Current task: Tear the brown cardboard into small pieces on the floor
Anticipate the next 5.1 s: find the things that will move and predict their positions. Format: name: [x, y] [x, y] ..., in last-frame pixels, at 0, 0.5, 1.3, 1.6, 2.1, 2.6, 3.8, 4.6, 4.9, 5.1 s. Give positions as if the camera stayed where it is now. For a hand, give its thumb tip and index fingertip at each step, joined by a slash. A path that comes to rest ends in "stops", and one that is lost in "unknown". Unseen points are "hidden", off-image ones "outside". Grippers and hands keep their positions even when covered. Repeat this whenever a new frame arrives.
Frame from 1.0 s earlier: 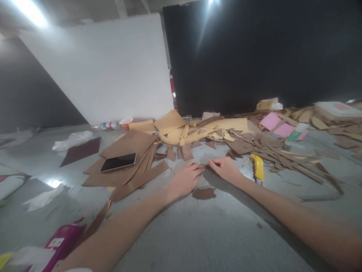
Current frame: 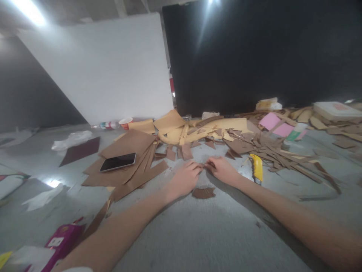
right hand: [206, 165]/[207, 168] [206, 164]/[208, 167] [206, 164]/[209, 167] [205, 164]/[208, 166] [206, 165]/[205, 166] [206, 168]/[213, 176] [209, 160]/[210, 166] [205, 164]/[210, 169] [206, 165]/[208, 166] [206, 165]/[208, 165]

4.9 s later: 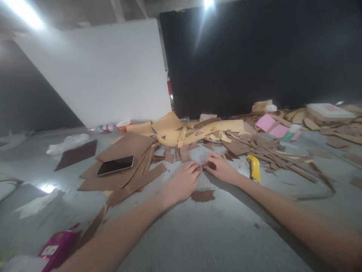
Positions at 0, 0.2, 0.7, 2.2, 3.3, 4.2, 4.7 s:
left hand: [198, 177]/[204, 170] [198, 176]/[204, 170] [198, 178]/[203, 173] [200, 177]/[205, 170] [193, 168]/[199, 164] [200, 168]/[197, 177] [199, 168]/[197, 178]
right hand: [205, 166]/[207, 167] [204, 166]/[207, 167] [206, 165]/[206, 168] [208, 173]/[211, 179] [205, 167]/[207, 172] [200, 170]/[207, 179] [202, 168]/[207, 178]

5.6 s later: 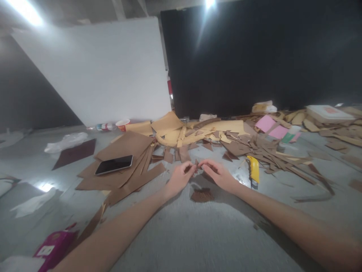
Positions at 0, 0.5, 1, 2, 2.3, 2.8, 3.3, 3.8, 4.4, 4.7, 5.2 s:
small brown cardboard strip: [197, 165] [196, 168] [192, 166] [197, 169] [198, 168] [200, 166] [205, 164] [204, 162] [202, 164] stops
curved brown cardboard piece: [202, 196] [202, 196] [202, 196] [202, 196] [202, 196] [202, 196] [201, 183] [196, 171] stops
left hand: [197, 165]/[195, 173] [198, 166]/[197, 174] [193, 160]/[196, 165] [200, 168]/[197, 176] [200, 168]/[198, 173] [199, 168]/[200, 171] [207, 188]/[205, 184] [200, 174]/[203, 167] [198, 171]/[200, 170] stops
right hand: [204, 165]/[200, 167] [202, 167]/[198, 169] [202, 172]/[193, 168] [199, 170]/[201, 176] [200, 167]/[203, 174] [202, 165]/[204, 170] [205, 159]/[207, 165] [204, 161]/[204, 162] [206, 164]/[203, 167] stops

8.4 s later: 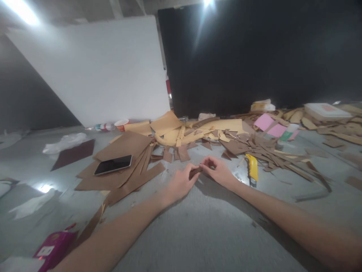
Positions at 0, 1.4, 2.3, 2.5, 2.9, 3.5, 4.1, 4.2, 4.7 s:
curved brown cardboard piece: [195, 172] [194, 170] [191, 167] [191, 167] [193, 166] [189, 164] [190, 165] stops
left hand: [198, 174]/[198, 170] [198, 172]/[197, 168] [198, 167]/[194, 165] [198, 167]/[194, 165] [197, 168]/[194, 167] [195, 164]/[195, 160] [196, 165]/[196, 161] stops

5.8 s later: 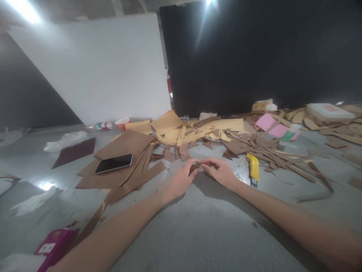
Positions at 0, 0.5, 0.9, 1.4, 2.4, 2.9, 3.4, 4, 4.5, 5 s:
curved brown cardboard piece: [195, 167] [195, 167] [195, 166] [195, 166] [196, 166] [196, 166] [195, 166] [196, 167] [197, 165] [205, 155]
left hand: [198, 169]/[200, 164] [198, 169]/[199, 164] [198, 168]/[198, 164] [197, 169]/[198, 164] [197, 169]/[199, 163] [196, 169]/[199, 163] [197, 167]/[198, 163] [197, 168]/[198, 163] [189, 168]/[191, 157] [192, 167]/[192, 163]
right hand: [202, 165]/[201, 167] [202, 167]/[200, 169] [201, 166]/[200, 169] [202, 165]/[201, 170] [203, 166]/[201, 169] [203, 168]/[199, 170] [201, 169]/[198, 169] [201, 168]/[201, 171] [204, 162]/[205, 164] [212, 153]/[213, 156]

